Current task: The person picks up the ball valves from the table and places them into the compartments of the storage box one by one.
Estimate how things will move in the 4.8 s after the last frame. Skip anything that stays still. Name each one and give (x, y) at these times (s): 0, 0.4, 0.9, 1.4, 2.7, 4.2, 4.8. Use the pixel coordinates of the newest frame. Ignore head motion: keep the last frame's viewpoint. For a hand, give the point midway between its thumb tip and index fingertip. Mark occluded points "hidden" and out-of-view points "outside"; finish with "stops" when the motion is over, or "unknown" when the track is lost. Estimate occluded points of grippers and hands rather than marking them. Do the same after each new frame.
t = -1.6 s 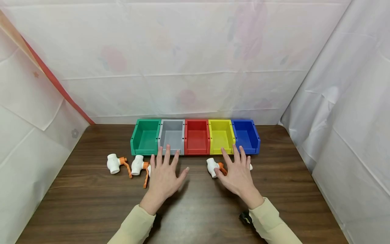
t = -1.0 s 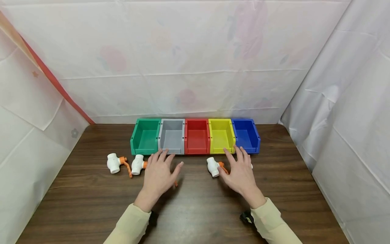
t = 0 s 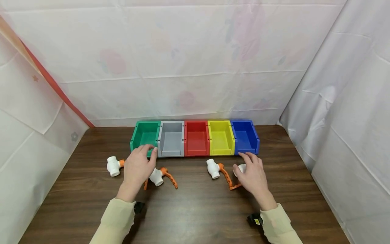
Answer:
white ball valve with orange handle: (242, 171) (242, 171) (242, 171) (243, 172) (242, 172) (244, 165) (245, 160)
left hand: (149, 149) (140, 144) (131, 140) (127, 140) stops
right hand: (232, 160) (238, 163) (239, 166) (236, 169) (235, 170) (237, 165) (238, 161)

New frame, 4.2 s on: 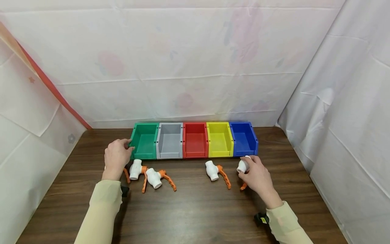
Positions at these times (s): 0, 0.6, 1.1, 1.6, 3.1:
white ball valve with orange handle: (244, 167) (245, 162) (247, 151) (249, 140) (244, 132)
right hand: (236, 167) (237, 163) (238, 153) (241, 141) (236, 136)

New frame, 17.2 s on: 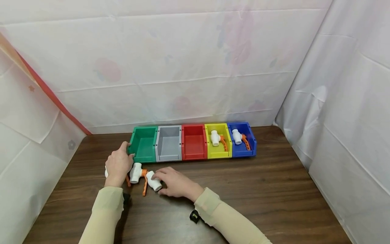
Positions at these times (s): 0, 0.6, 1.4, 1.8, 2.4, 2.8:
white ball valve with orange handle: (155, 181) (155, 181) (156, 177) (163, 170) (177, 154) (187, 142)
right hand: (149, 187) (146, 185) (146, 181) (154, 173) (169, 159) (178, 147)

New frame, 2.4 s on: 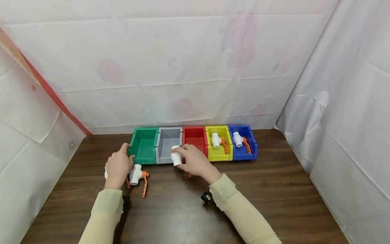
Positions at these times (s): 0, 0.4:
white ball valve with orange handle: (178, 156) (187, 145)
right hand: (170, 161) (179, 149)

